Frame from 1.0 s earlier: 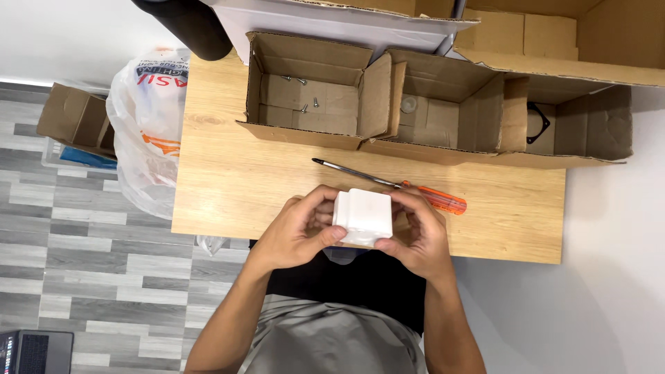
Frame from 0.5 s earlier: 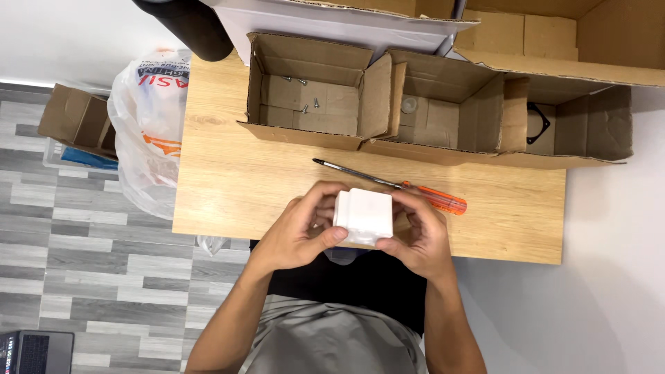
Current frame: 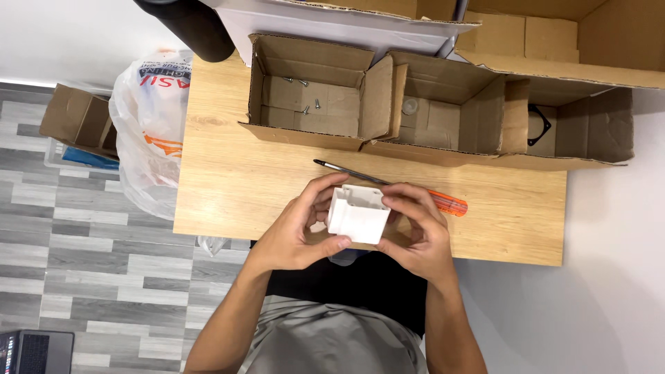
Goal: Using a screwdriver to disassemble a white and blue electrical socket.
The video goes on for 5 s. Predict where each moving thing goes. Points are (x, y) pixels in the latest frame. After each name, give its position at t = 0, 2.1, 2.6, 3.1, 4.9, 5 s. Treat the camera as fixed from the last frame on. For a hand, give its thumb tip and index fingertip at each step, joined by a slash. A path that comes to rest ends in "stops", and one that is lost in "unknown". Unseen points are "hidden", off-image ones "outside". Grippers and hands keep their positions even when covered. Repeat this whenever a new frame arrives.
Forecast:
white plastic socket housing: (359, 214) (363, 212) (362, 213) (359, 212) hidden (498, 16)

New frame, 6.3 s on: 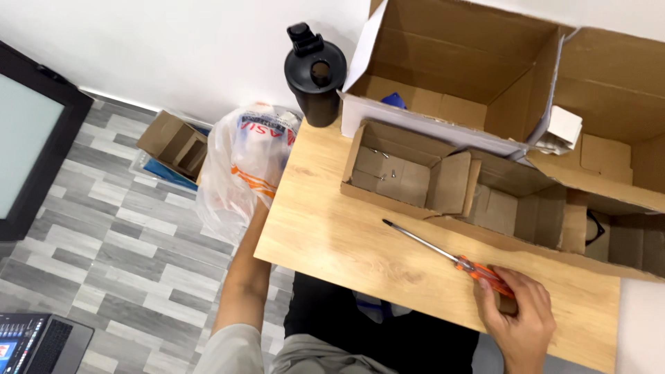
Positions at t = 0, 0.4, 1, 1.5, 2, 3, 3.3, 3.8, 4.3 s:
orange-handled screwdriver: (457, 261) (457, 261) (457, 261) (457, 261) (454, 261) (439, 328) (433, 329) stops
white and blue electrical socket: hidden hidden (245, 271) (372, 257) (381, 257) (381, 247) stops
left hand: (295, 180)/(291, 174) (268, 216)/(256, 213) (276, 275)/(238, 252) (392, 274)/(367, 251) (395, 276)/(379, 255) (395, 267)/(394, 242) (397, 267)/(395, 241) (396, 268)/(394, 242) (395, 271)/(394, 247)
right hand: (484, 277)/(495, 270) (477, 289)/(493, 278) (474, 299)/(494, 287) (471, 296)/(491, 283) (471, 293)/(483, 281) (472, 369)/(460, 347) (467, 365)/(452, 343) (469, 363)/(451, 344) (463, 363)/(434, 345)

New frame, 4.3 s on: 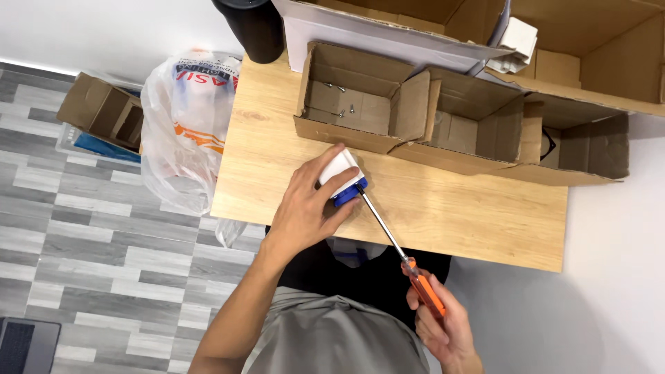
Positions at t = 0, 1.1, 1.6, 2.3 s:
right hand: (432, 280)/(405, 270) (425, 293)/(429, 272) (443, 278)/(425, 262) (429, 287)/(446, 280)

